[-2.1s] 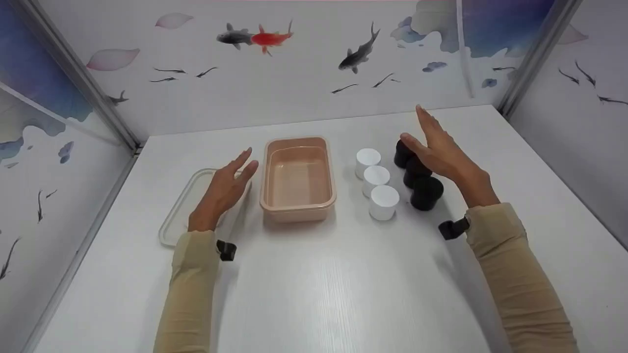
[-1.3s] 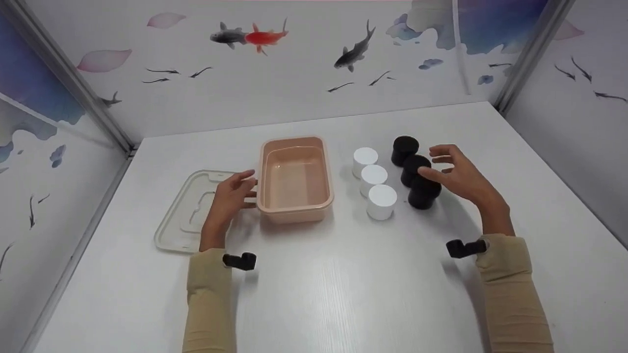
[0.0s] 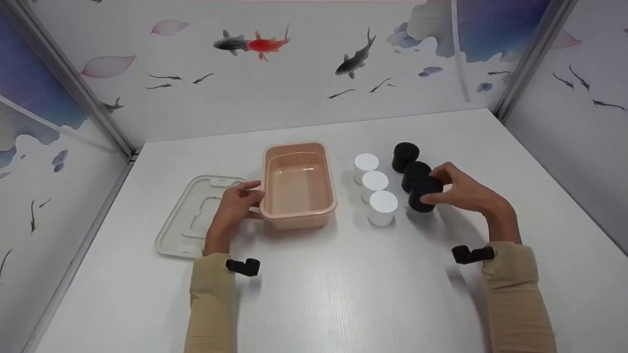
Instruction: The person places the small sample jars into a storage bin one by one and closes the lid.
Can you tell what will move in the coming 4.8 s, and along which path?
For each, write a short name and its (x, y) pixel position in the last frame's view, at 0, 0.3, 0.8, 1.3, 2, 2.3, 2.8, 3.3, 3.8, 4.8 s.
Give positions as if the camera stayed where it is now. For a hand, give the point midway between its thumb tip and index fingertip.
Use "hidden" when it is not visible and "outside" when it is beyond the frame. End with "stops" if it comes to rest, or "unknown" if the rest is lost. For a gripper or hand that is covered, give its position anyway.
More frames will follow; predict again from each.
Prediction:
small black jar: (425, 194) (419, 183) (387, 173) (355, 166) (309, 156) (294, 155) (285, 155) (284, 155) (283, 162) (283, 173)
right hand: (430, 187) (424, 180) (393, 169) (361, 162) (312, 153) (298, 151) (288, 150) (289, 153) (288, 162) (285, 155)

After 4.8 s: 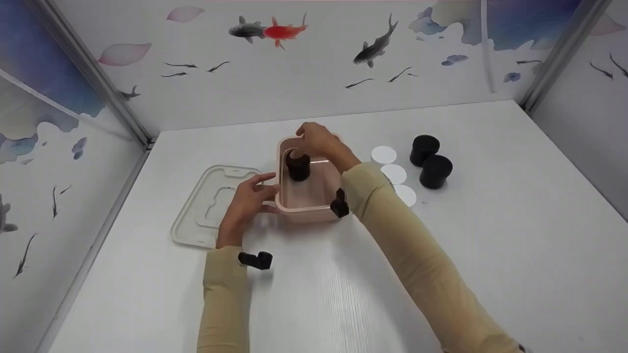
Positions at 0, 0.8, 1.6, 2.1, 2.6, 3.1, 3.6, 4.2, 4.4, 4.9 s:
small black jar: (436, 172) (436, 172) (436, 172) (436, 172) (436, 172) (436, 172) (442, 172) (443, 164) (445, 157) (437, 147)
right hand: (300, 146) (339, 143) (401, 149) (422, 146) (443, 152) (444, 157) (438, 165) (438, 158) (438, 153) (431, 144)

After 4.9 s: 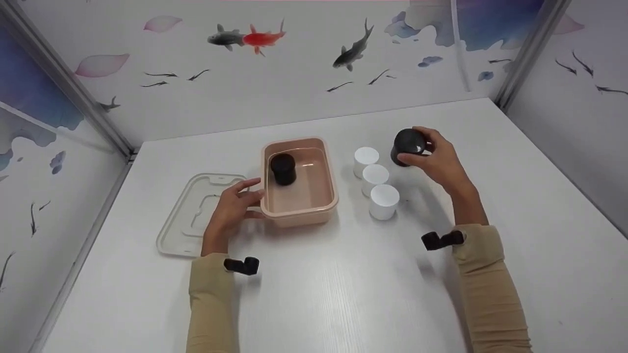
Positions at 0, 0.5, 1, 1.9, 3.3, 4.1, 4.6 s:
small black jar: (409, 146) (388, 146) (355, 158) (307, 171) (284, 185) stops
right hand: (410, 143) (392, 144) (359, 156) (309, 172) (292, 178) (286, 185) (289, 177)

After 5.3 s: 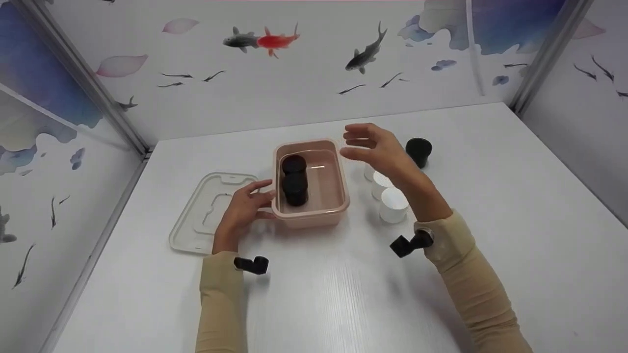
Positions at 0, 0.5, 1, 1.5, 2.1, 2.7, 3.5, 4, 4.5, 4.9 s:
small black jar: (418, 152) (418, 152) (418, 152) (418, 152) (417, 154) (417, 154) (410, 129) (374, 134) (343, 153) (320, 177)
right hand: (348, 143) (390, 135) (417, 134) (426, 139) (427, 147) (425, 149) (417, 124) (382, 130) (349, 146) (322, 172)

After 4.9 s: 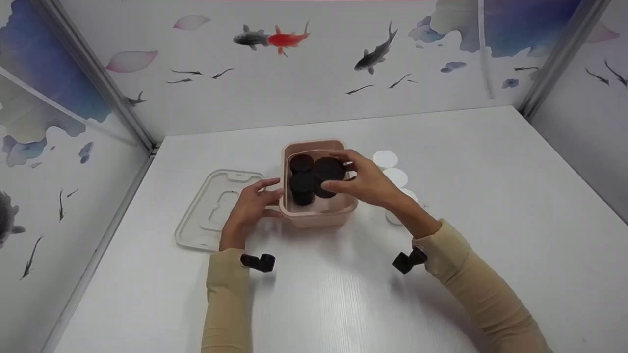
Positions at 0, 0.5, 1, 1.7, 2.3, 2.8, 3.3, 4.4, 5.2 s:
small black jar: (329, 176) (310, 187) (299, 199) stops
right hand: (330, 171) (315, 184) (304, 199) (304, 201) (313, 195) (342, 178) (387, 176) (406, 203) (405, 203)

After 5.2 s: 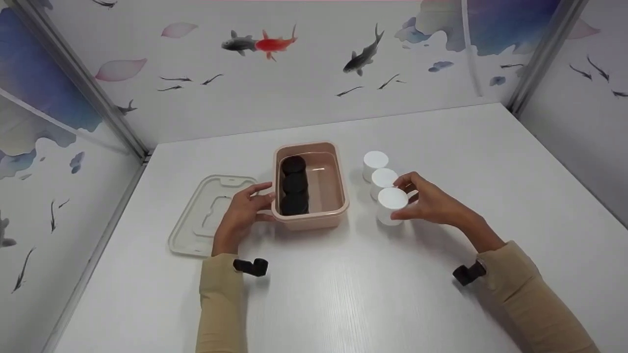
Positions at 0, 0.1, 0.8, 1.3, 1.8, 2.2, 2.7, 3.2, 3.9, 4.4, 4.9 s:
small white jar: (391, 206) (391, 205) (372, 190) (348, 170) (326, 157) (320, 149) (313, 147) (309, 146) (310, 146) (311, 153) (307, 163)
right hand: (397, 203) (394, 203) (375, 188) (352, 166) (330, 151) (325, 144) (318, 143) (317, 140) (319, 146) (321, 153) (321, 152)

